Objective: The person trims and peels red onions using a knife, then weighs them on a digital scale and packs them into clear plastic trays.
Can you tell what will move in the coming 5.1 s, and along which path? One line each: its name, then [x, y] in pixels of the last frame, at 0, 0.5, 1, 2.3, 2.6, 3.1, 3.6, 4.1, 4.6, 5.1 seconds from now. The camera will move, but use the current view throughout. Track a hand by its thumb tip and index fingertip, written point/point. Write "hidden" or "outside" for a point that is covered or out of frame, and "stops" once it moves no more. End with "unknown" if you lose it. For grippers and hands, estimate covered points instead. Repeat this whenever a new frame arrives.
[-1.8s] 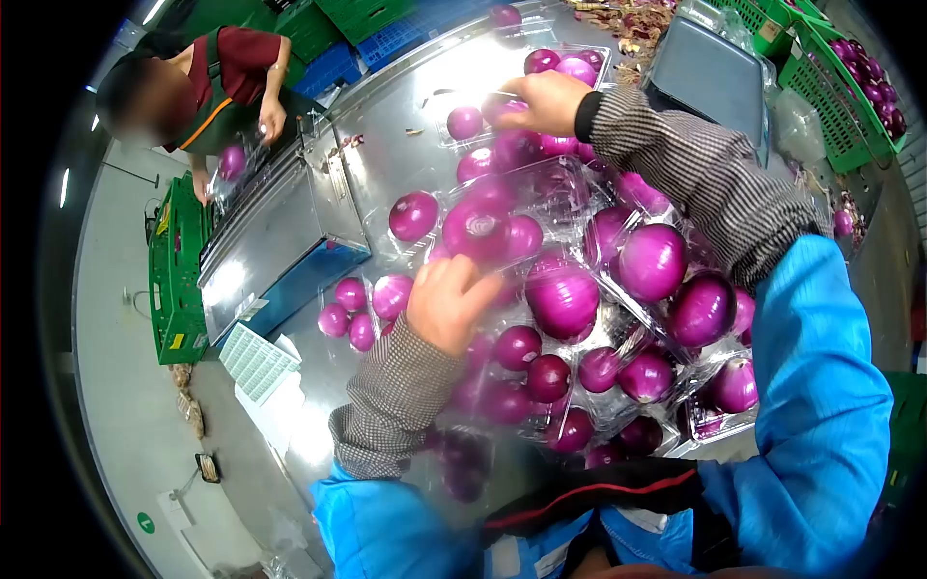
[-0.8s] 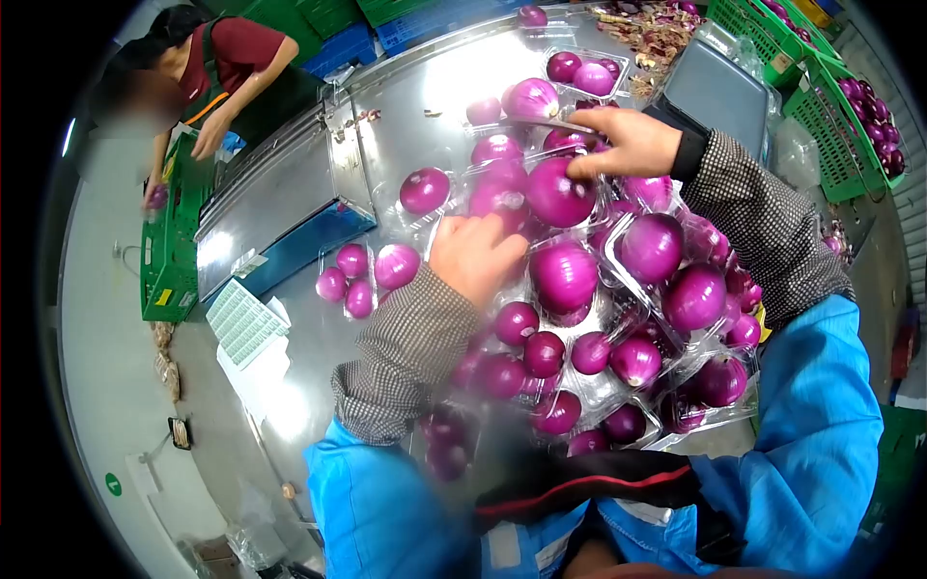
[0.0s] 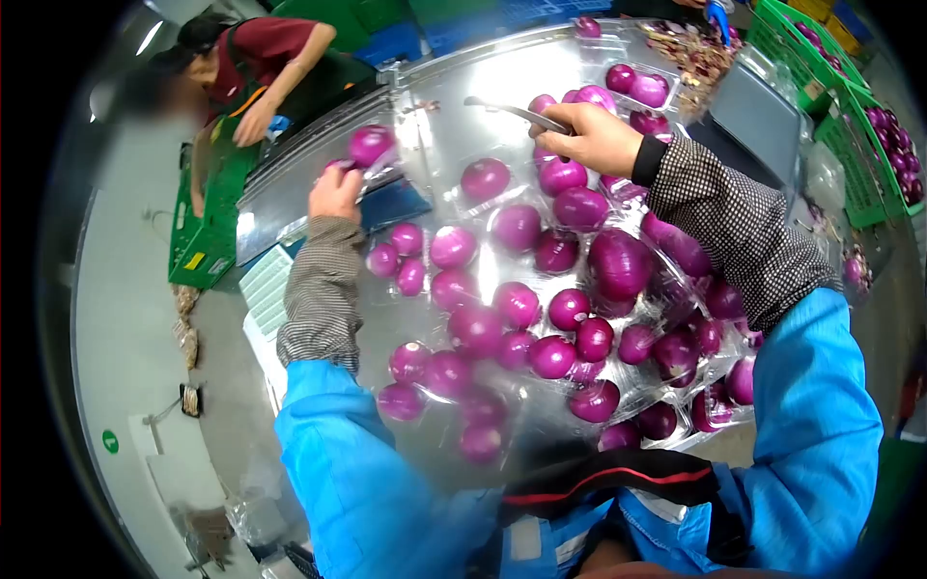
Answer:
curved knife: [524, 114] [735, 165] [773, 270] [734, 148] [738, 202] [765, 267] [676, 256] [709, 207] [707, 219] [735, 225]
clear tray with two onions: [362, 156] [333, 169] stops
clear tray with two onions: [672, 243] [672, 243] [718, 268] [477, 129] stops
clear tray with one large onion: [620, 263] [620, 263] [620, 263] [620, 263] [620, 263] [620, 263] [610, 257] [597, 239] [349, 155] [356, 151]
left hand: [352, 187]/[356, 178] [570, 228]/[576, 203] [675, 231]/[668, 219] [474, 136]/[460, 133] [538, 161]/[534, 152] [575, 272]/[574, 249] [573, 269]/[567, 252] [548, 236]/[543, 235] [348, 192]/[336, 189] [542, 228]/[544, 216]
right hand: [538, 137]/[534, 131] [738, 188]/[738, 174] [772, 285]/[765, 274] [722, 165]/[713, 168] [734, 227]/[730, 229] [764, 297]/[763, 286] [688, 282]/[687, 262] [693, 250]/[681, 247] [694, 256]/[683, 254] [734, 245]/[741, 228]

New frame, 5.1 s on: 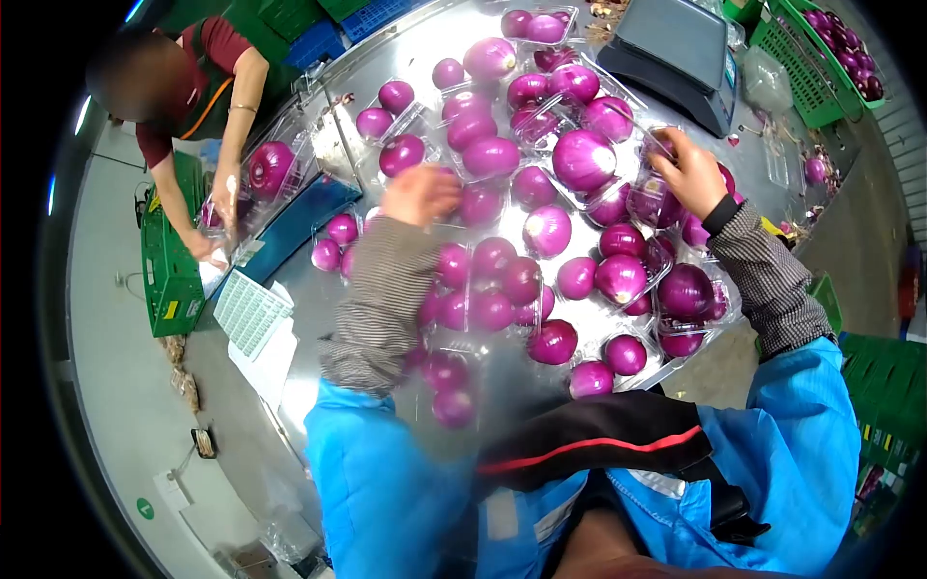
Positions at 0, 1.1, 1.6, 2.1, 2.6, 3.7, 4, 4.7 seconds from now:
curved knife: [649, 135] [555, 81] [582, 160] [698, 164] [678, 254] [582, 413] [631, 420] [757, 283]
clear tray with one pale-tipped onion: [584, 159] [536, 142] [295, 305] [304, 329] stops
left hand: [443, 186]/[445, 174] [517, 197]/[511, 169] [319, 343]/[310, 330] [291, 349]/[269, 352] [516, 390]/[516, 373] [564, 419]/[561, 400] [595, 420]/[593, 403] [652, 325]/[637, 314]
right hand: [651, 155]/[658, 136] [570, 117]/[576, 112] [601, 193]/[593, 181] [686, 182]/[682, 185] [676, 279]/[669, 269] [597, 431]/[592, 423] [633, 432]/[625, 417] [757, 303]/[758, 290]

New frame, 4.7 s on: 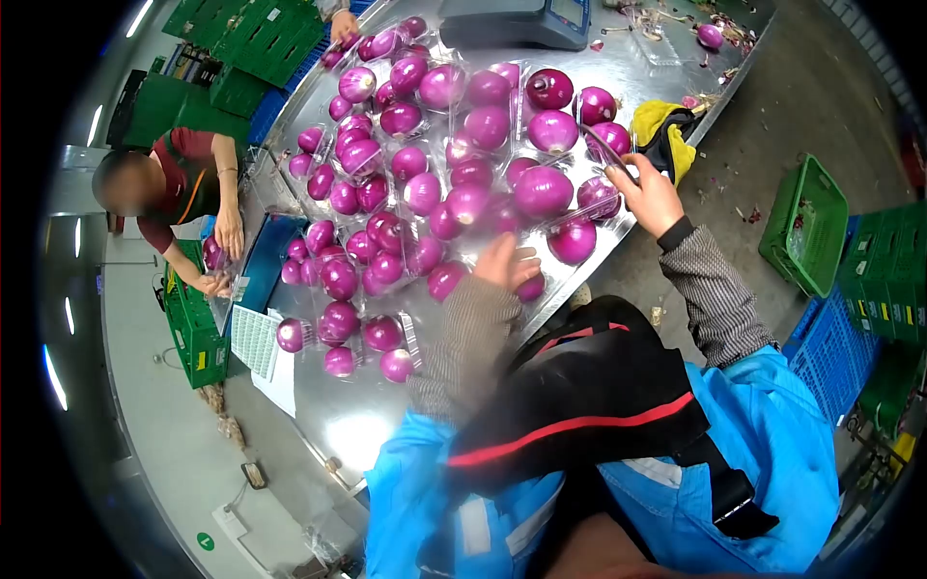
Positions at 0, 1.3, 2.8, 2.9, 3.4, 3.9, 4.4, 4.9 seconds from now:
curved knife: [610, 153] [443, 220] [432, 273] [433, 273] [455, 265] [485, 267] [564, 262] [547, 285]
clear tray with one onion: [542, 193] [244, 241] [234, 229] stops
clear tray with two onions: [339, 300] [339, 300] [339, 293] [332, 287] [303, 200] stops
clear tray with two onions: [529, 287] [529, 287] [529, 287] [529, 287] [529, 287] [529, 287] [529, 287] [497, 317]
left hand: [509, 235]/[510, 234] [246, 268]/[243, 256] [316, 319]/[323, 313] [307, 313]/[315, 307] [285, 229]/[291, 227] [298, 266]/[300, 263] [472, 333]/[475, 332] [460, 332]/[458, 320]
right hand: [610, 172]/[626, 162] [442, 251]/[440, 235] [438, 293]/[438, 291] [436, 292]/[438, 292] [456, 287]/[459, 286] [488, 291]/[491, 281] [563, 276]/[567, 267] [543, 293]/[550, 277]

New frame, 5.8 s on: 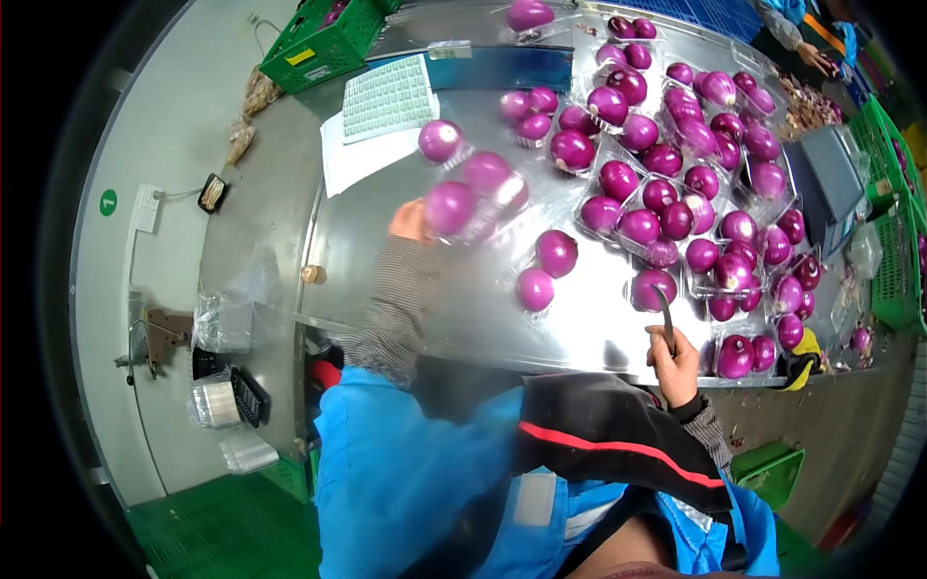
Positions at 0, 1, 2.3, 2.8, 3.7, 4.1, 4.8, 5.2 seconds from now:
curved knife: [666, 318] [651, 311] [786, 436] [819, 471] [888, 436] [913, 370] [898, 370] [894, 354]
clear tray with two onions: [468, 191] [410, 164] [410, 164] hidden hidden hidden hidden hidden
small piece of ginger: [313, 274] [313, 274] [720, 399] [774, 448] [878, 428] [909, 364] hidden hidden
left hand: [420, 202]/[425, 201] [340, 237]/[325, 240] [775, 432]/[774, 418] [814, 467]/[812, 458] [873, 386]/[874, 382] [879, 379]/[880, 374] unknown
right hand: [655, 336]/[648, 331] [639, 330]/[634, 326] [775, 451]/[787, 434] [813, 480]/[816, 469] [887, 431]/[885, 431] [913, 368]/[911, 371] [897, 375]/[897, 374] [893, 362]/[893, 360]

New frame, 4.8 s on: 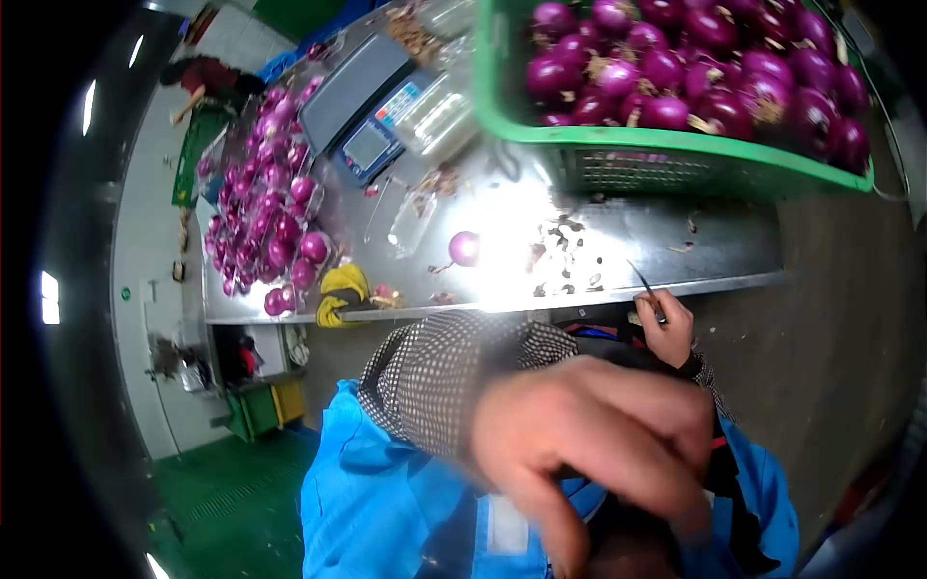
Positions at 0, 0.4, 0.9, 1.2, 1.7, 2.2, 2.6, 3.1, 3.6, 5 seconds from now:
curved knife: [647, 291] [551, 255] [571, 258] [628, 257] [665, 263] [559, 186] [456, 209] [470, 245] [511, 233] [425, 248]
large red onion: hidden hidden [566, 77] [566, 77] [562, 81] [482, 132] [446, 237] [455, 265] [473, 228] [425, 265]
left hand: [598, 563]/[677, 521] [427, 232]/[411, 202] [422, 145]/[416, 109] [559, 83]/[594, 43] [572, 87]/[590, 60] [416, 141]/[463, 78] [395, 218]/[450, 210] [407, 239]/[466, 230] [476, 259]/[465, 179] [413, 282]/[419, 224]
right hand: [640, 303]/[644, 300] [547, 274]/[549, 269] [568, 269]/[571, 264] [623, 254]/[626, 253] [656, 258]/[660, 257] [533, 210]/[530, 182] [442, 238]/[455, 212] [509, 270]/[503, 247] [545, 260]/[543, 230] [469, 252]/[457, 237]

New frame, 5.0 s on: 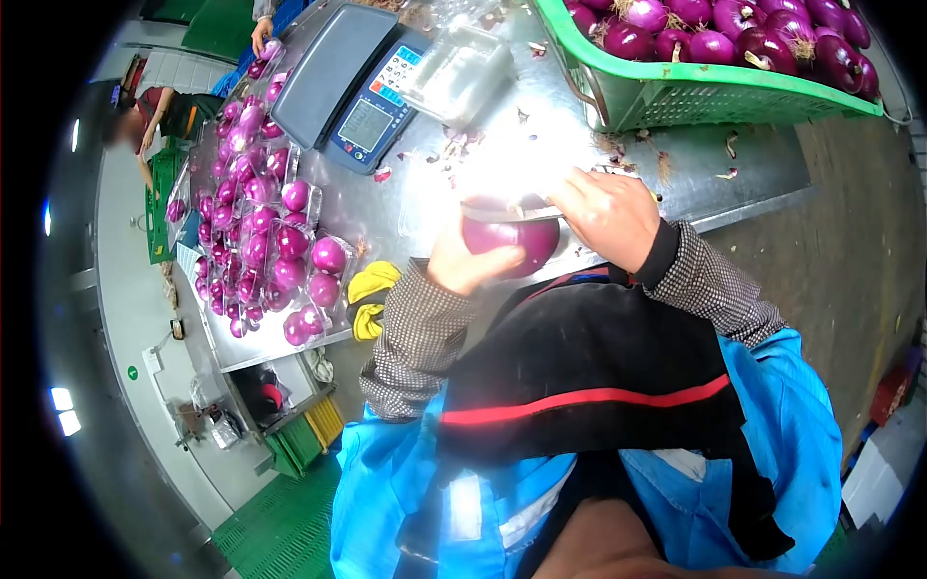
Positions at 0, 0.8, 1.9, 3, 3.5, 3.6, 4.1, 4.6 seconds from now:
curved knife: [519, 214] [586, 184] [501, 177] [412, 180] [368, 216] [365, 214] [379, 211] [464, 179]
large red onion: [511, 236] [524, 205] [434, 204] [224, 270] [182, 274] [184, 272] [192, 263] hidden
clear plastic tray: [424, 203] [424, 203] [460, 213] [259, 253] [209, 258] [211, 257] [215, 253] hidden
left hand: [519, 258]/[495, 189] [529, 230]/[500, 169] [411, 239]/[396, 224] [236, 290]/[239, 283] [201, 273]/[207, 276] [209, 263]/[213, 266] [213, 258]/[215, 258] [423, 81]/[424, 80]
right hand: [574, 209]/[559, 193] [585, 199]/[585, 178] [490, 187]/[492, 165] [434, 206]/[440, 204] [372, 235]/[380, 235] [369, 233]/[377, 234] [381, 226]/[391, 224] [469, 203]/[477, 202]

